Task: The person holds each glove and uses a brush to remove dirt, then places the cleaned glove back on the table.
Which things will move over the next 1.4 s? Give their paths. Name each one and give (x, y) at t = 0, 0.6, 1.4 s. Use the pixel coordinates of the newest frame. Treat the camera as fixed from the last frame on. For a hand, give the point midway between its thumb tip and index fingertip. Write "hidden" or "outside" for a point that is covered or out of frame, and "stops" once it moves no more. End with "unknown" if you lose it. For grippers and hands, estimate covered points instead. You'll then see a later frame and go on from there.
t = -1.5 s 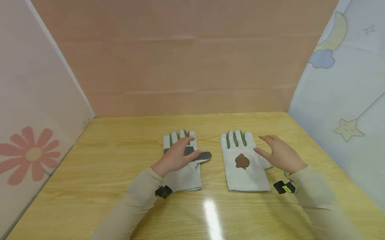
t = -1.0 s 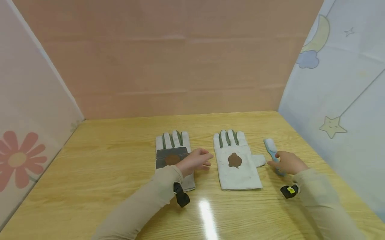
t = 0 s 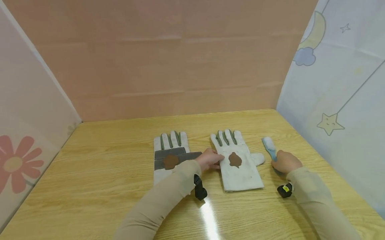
white work glove with a brown stain: (237, 161) (236, 159) (233, 151)
light blue cleaning brush: (273, 153) (275, 151) (258, 139)
left hand: (227, 159) (225, 153) (225, 139)
right hand: (281, 166) (283, 165) (264, 149)

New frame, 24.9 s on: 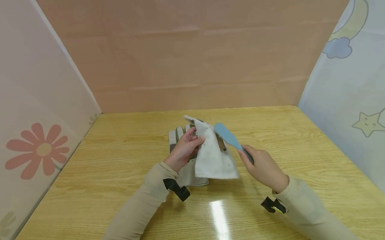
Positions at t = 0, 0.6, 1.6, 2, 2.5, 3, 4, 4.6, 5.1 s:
right hand: (243, 157) (248, 157) (244, 161) (244, 152) (245, 159) (250, 160) (245, 163) (245, 154) (247, 160)

